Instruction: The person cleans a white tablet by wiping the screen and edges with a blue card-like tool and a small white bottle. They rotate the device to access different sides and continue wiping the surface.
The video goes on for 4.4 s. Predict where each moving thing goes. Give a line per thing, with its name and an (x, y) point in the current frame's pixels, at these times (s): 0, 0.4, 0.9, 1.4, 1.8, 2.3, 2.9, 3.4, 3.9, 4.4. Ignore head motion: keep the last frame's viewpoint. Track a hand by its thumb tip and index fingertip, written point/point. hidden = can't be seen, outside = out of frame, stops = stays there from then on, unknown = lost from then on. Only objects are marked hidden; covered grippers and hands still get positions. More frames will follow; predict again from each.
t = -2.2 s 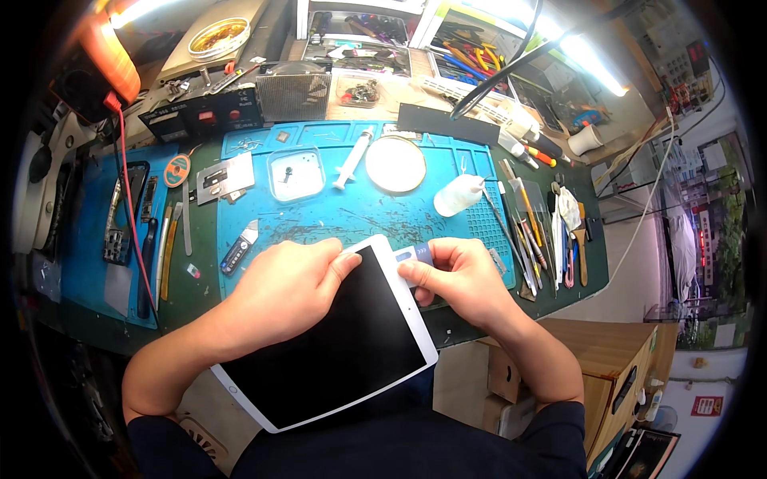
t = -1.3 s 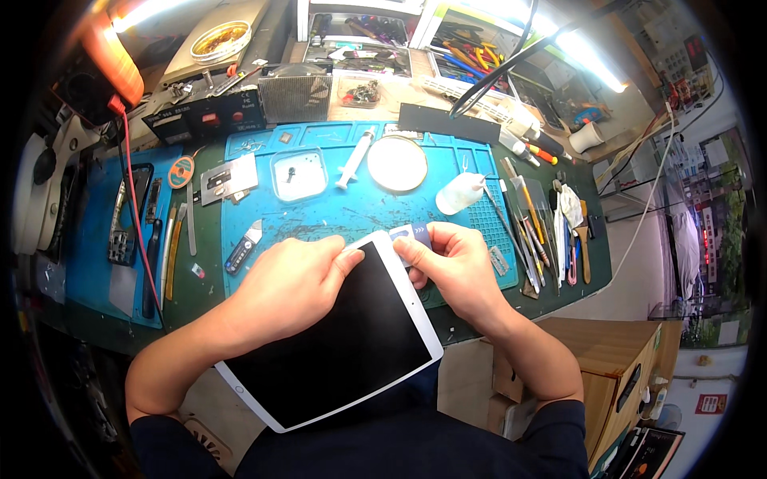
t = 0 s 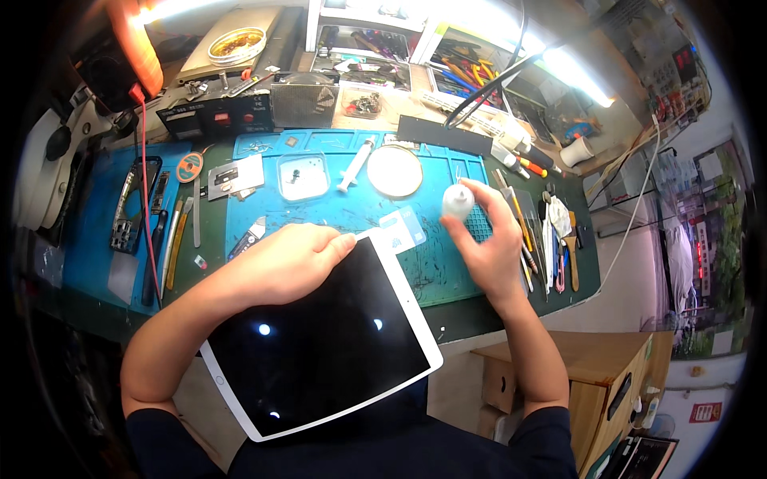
blue plastic pry card: (401, 230) (403, 230) (403, 230) (403, 232) (404, 233) (410, 252) (408, 247) (405, 241) (404, 237) (395, 232)
small white squeeze bottle: (458, 202) (444, 226) (446, 230) (469, 205) (455, 195) stops
left hand: (350, 238)/(331, 255) (354, 239)/(335, 254) (355, 239)/(337, 253) (353, 242)/(335, 253) (353, 240)/(335, 258) (355, 261)/(332, 276) (358, 263)/(332, 279) stops
right hand: (446, 221)/(461, 184) (455, 235)/(427, 216) (450, 243)/(425, 219) (456, 222)/(475, 183) (475, 222)/(496, 182) (394, 265)/(395, 266) (391, 258)/(395, 263) (391, 254)/(396, 259) (390, 253)/(399, 258) (382, 247)/(390, 250)

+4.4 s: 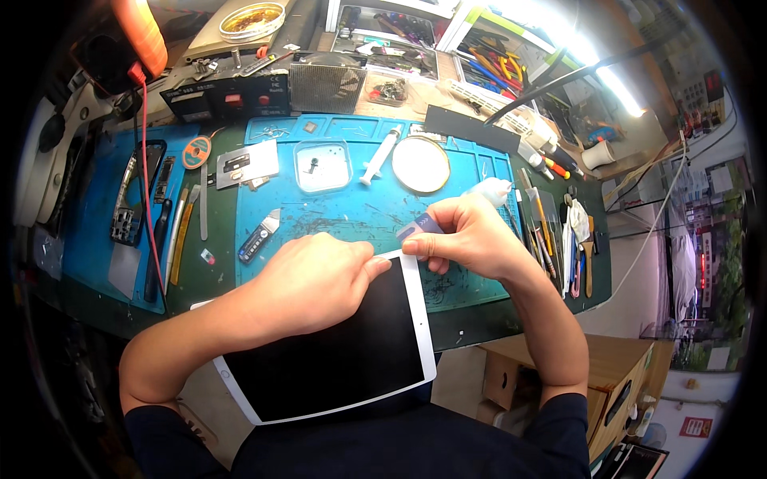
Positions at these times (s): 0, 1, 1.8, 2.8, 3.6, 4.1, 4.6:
white tablet with black screen: (322, 339) (327, 338) (328, 338) (331, 335) (451, 275) (436, 347) (446, 351)
blue plastic pry card: (418, 230) (428, 246) (425, 238) (421, 243) (559, 28) (295, 78) (304, 57)
left hand: (381, 265)/(351, 279) (378, 263)/(348, 277) (380, 264)/(348, 279) (373, 263)/(341, 278) (283, 81)/(309, 123) (341, 316)/(351, 370) (414, 305)/(518, 338)
right hand: (404, 246)/(412, 249) (414, 260)/(415, 265) (412, 254)/(413, 258) (405, 263)/(407, 264) (594, 120)/(561, 92) (308, 240)/(388, 153) (315, 215)/(389, 145)

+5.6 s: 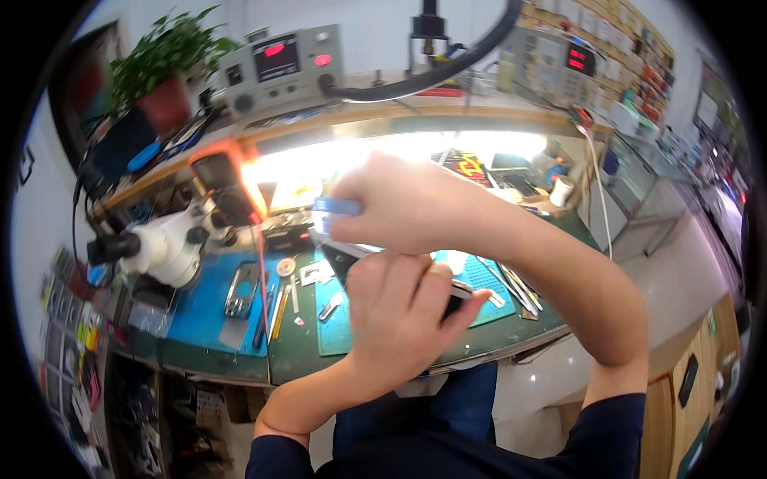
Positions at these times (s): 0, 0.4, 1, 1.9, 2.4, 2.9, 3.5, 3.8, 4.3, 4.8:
white tablet with black screen: (389, 281) (424, 301) (443, 288) (448, 294) stops
blue plastic pry card: (336, 214) (512, 247) (466, 319) (451, 335) stops
left hand: (473, 295)/(443, 280) (453, 298)/(437, 282) (438, 262)/(434, 262) (443, 301)/(428, 298) (442, 304)/(426, 302) (449, 305)/(427, 305) unknown
right hand: (337, 228)/(364, 218) (496, 258)/(498, 241) (455, 317)/(469, 304) (440, 333)/(460, 308) (441, 337)/(460, 312) stops

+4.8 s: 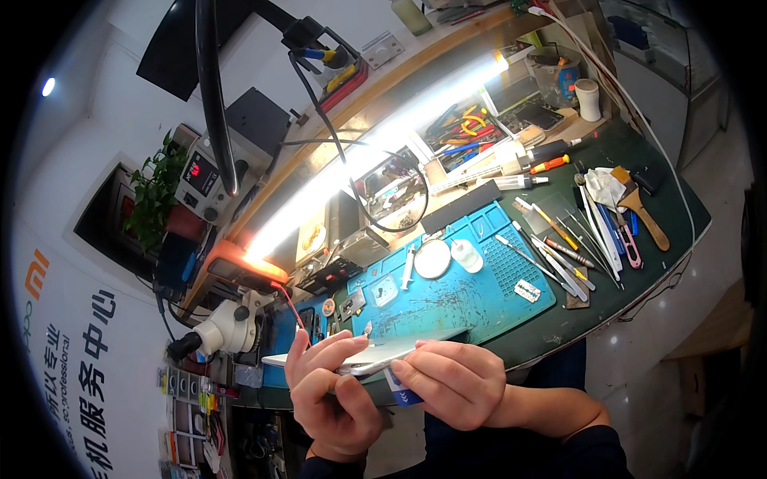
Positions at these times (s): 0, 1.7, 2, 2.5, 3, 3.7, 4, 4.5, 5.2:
blue plastic pry card: (403, 387) (407, 386) (406, 386) (400, 406) (420, 388) (424, 380) (430, 378) (438, 379) (418, 384)
right hand: (407, 381)/(399, 362) (411, 377)/(404, 359) (408, 378)/(403, 358) (403, 393)/(390, 381) (421, 381)/(413, 363) (432, 374)/(422, 355) (436, 370)/(427, 352) (440, 371)/(436, 356) (421, 373)/(415, 359)

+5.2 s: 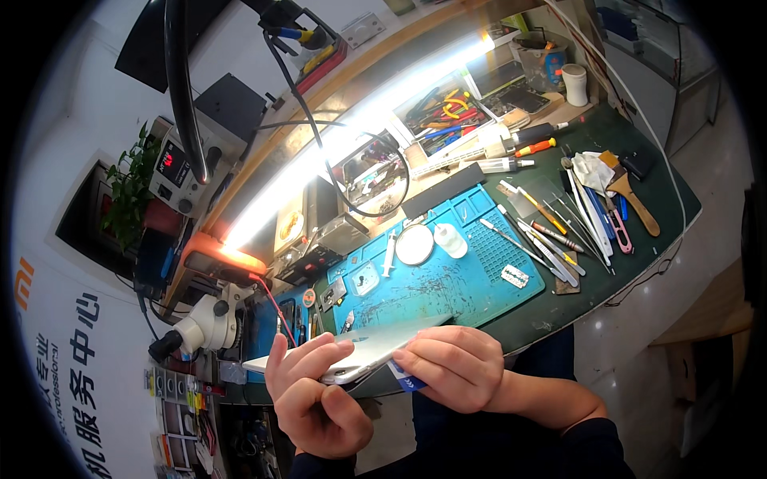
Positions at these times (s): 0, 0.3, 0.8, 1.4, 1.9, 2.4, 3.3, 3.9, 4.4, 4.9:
blue plastic pry card: (405, 377) (406, 374) (412, 368) (433, 362) (407, 373) (406, 375) (422, 358) (412, 372) stops
left hand: (332, 381)/(316, 383) (333, 378)/(317, 381) (334, 379)/(317, 378) (329, 374)/(315, 375) (333, 378)/(316, 380) (332, 379)/(315, 380) (329, 375)/(315, 373) (350, 381)/(316, 382) (360, 368)/(319, 382) (358, 372)/(319, 381)
right hand: (407, 365)/(400, 351) (415, 367)/(405, 347) (423, 364)/(414, 343) (435, 355)/(430, 340) (413, 363)/(403, 346) (411, 362)/(404, 345) (429, 354)/(421, 333) (419, 363)/(410, 344) stops

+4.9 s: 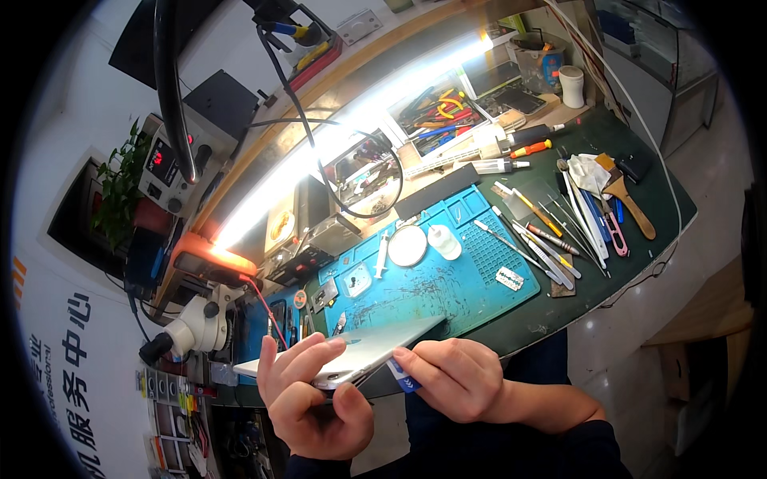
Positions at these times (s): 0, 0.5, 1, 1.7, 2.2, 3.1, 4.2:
white tablet with black screen: (350, 350) (352, 348) (350, 343) (330, 342) (331, 342) (328, 342) (320, 341)
blue plastic pry card: (403, 376) (406, 372) (403, 369) (378, 377) (384, 376) (387, 377) (395, 364)
left hand: (352, 379)/(312, 389) (346, 379)/(310, 388) (347, 376)/(310, 385) (299, 368)/(278, 367) (301, 366)/(280, 368) (308, 360)/(283, 361) (312, 346)/(287, 351)
right hand: (409, 366)/(401, 348) (414, 362)/(405, 345) (407, 360)/(400, 343) (389, 370)/(381, 352) (399, 371)/(388, 351) (395, 371)/(383, 351) (405, 357)/(398, 340)

